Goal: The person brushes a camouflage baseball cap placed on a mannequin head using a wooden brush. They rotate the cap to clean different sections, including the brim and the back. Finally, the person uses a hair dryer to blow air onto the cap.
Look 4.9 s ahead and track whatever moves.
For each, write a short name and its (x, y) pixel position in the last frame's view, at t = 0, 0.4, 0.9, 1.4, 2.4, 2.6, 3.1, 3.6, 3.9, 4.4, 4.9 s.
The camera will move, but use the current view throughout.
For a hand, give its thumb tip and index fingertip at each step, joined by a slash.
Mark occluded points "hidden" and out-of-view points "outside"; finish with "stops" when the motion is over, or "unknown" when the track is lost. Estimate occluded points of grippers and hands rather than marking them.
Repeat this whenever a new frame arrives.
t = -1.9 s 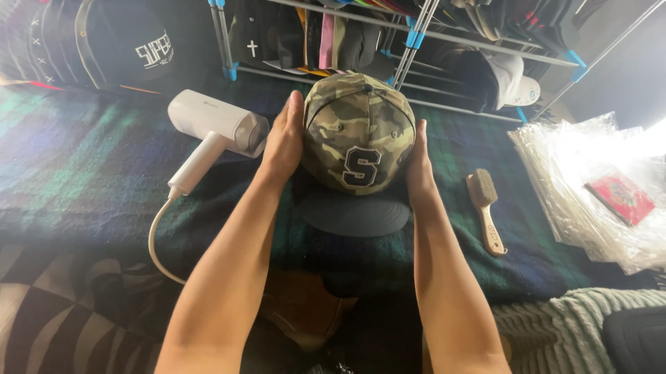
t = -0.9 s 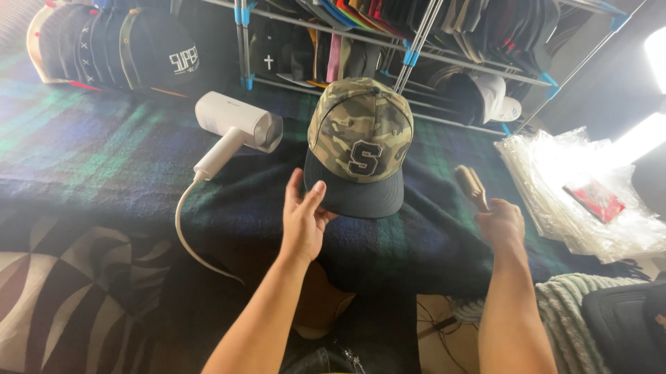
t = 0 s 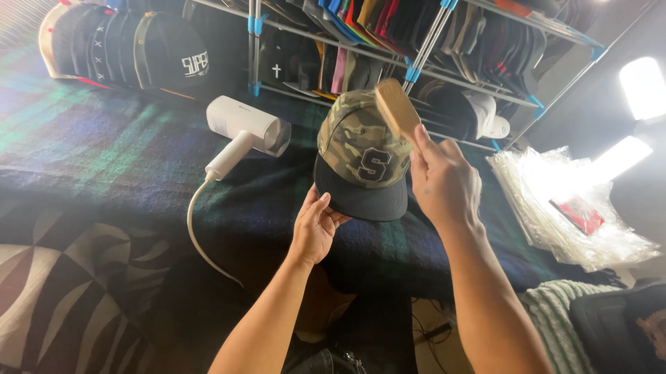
wooden brush: (402, 116) (342, 185) (317, 167) (300, 176) (364, 94) (305, 141) (312, 120) (326, 92) (339, 83) (307, 146) (371, 117)
left hand: (324, 196)/(326, 176) (324, 200)/(325, 176) (327, 207)/(328, 186) (331, 206)/(329, 182) (355, 107)/(353, 104) (300, 148)/(304, 154) (307, 135)/(304, 128) (319, 117)/(314, 99) (331, 100)/(325, 99) (300, 154)/(299, 149) (356, 149)/(354, 124)
right hand: (417, 155)/(418, 133) (370, 204)/(358, 190) (340, 189)/(327, 172) (328, 195)/(319, 183) (395, 165)/(409, 144) (387, 168)/(407, 142) (411, 190)/(407, 171) (407, 186)/(407, 169) stops

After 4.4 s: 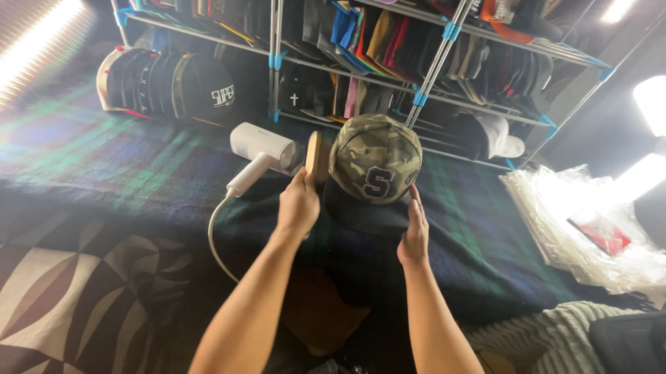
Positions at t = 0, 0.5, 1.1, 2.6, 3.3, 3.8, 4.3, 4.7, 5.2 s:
wooden brush: (314, 166) (371, 138) (292, 168) (424, 180) (440, 124) (425, 177) (337, 182) (458, 216) (435, 211)
left hand: (308, 174)/(308, 169) (359, 168)/(356, 145) (292, 190)/(285, 182) (327, 203)/(326, 186) (326, 200)/(313, 181) (326, 201)/(315, 184) (290, 194)/(321, 182) (310, 191)/(327, 184) (322, 201)/(319, 183)
right hand: (414, 201)/(413, 183) (410, 199)/(411, 183) (420, 204)/(418, 192) (433, 191)/(431, 187) (452, 141)/(452, 132) (426, 208)/(431, 191) (351, 197)/(353, 183) (471, 231)/(467, 223) (455, 235)/(452, 224)

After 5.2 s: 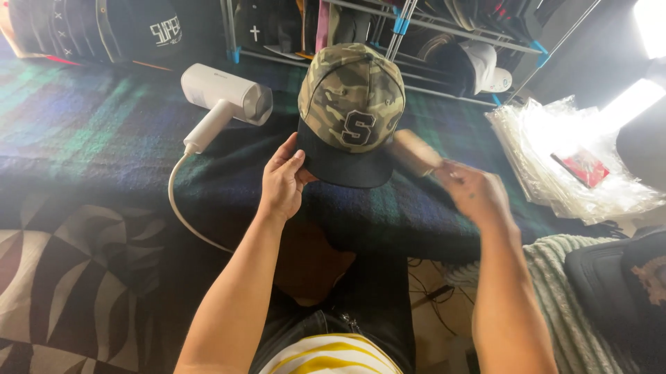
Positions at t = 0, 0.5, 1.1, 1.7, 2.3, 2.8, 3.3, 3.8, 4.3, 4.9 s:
wooden brush: (421, 156) (374, 153) (443, 124) (400, 69) (424, 141) (387, 152) (389, 151) (411, 70) (405, 130) (420, 131)
right hand: (442, 180)/(439, 169) (401, 163)/(409, 160) (455, 148)/(457, 136) (416, 104)/(419, 89) (431, 155)/(433, 155) (407, 172)/(410, 160) (405, 165)/(406, 156) (429, 98)/(426, 94) (414, 141)/(406, 152) (423, 155)/(413, 166)

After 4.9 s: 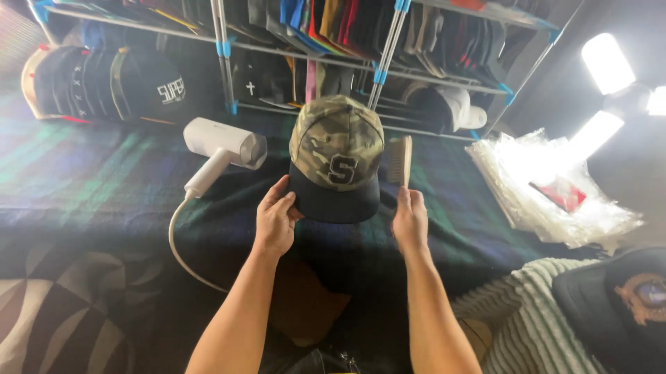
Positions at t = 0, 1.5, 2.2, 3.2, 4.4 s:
wooden brush: (402, 167) (309, 158) (292, 109) (339, 113) (319, 207)
left hand: (290, 196)/(285, 178) (309, 185)/(288, 160) (287, 128)/(285, 119) (326, 130)/(323, 112) (308, 219)/(299, 209)
right hand: (405, 189)/(398, 199) (363, 206)/(377, 186) (373, 197)/(380, 185) stops

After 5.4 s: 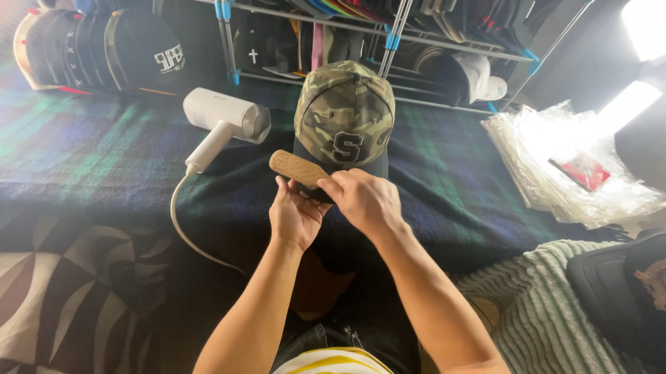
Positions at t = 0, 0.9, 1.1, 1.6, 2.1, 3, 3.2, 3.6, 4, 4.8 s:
wooden brush: (304, 172) (430, 161) (386, 173) (369, 169) (367, 143) (418, 87) (366, 67) (396, 82) (413, 103) (402, 137)
left hand: (278, 179)/(304, 167) (297, 176)/(302, 164) (299, 180)/(303, 170) (301, 171)/(305, 170) stops
right hand: (323, 182)/(337, 187) (440, 178)/(453, 194) (406, 184)/(416, 192) (385, 180)/(406, 177) (386, 160)/(392, 165) (439, 83)/(439, 94) (387, 79)/(385, 88) (412, 122)/(408, 115) (427, 122)/(412, 131) (415, 157)/(408, 154)

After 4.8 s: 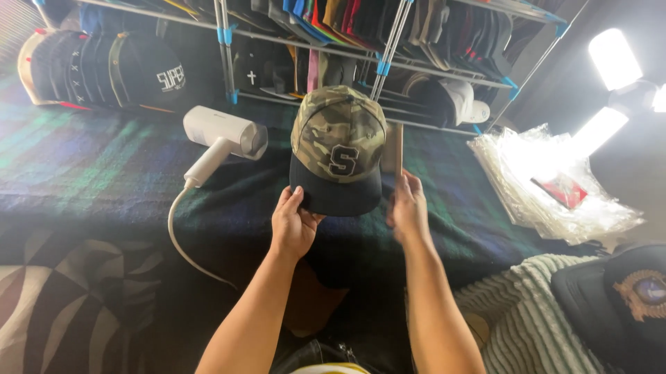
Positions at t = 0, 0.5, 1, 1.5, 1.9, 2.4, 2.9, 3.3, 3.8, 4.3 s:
wooden brush: (394, 155) (382, 99) (395, 140) (403, 160) (403, 147) (431, 159) (417, 133) (338, 118) (370, 181) (294, 74)
right hand: (407, 174)/(400, 171) (407, 117)/(399, 115) (406, 154)/(398, 156) (408, 171)/(414, 164) (411, 170)/(426, 154) (443, 180)/(446, 171) (422, 158)/(430, 149) (358, 150)/(358, 139) (396, 197)/(391, 184) (311, 109)/(311, 85)

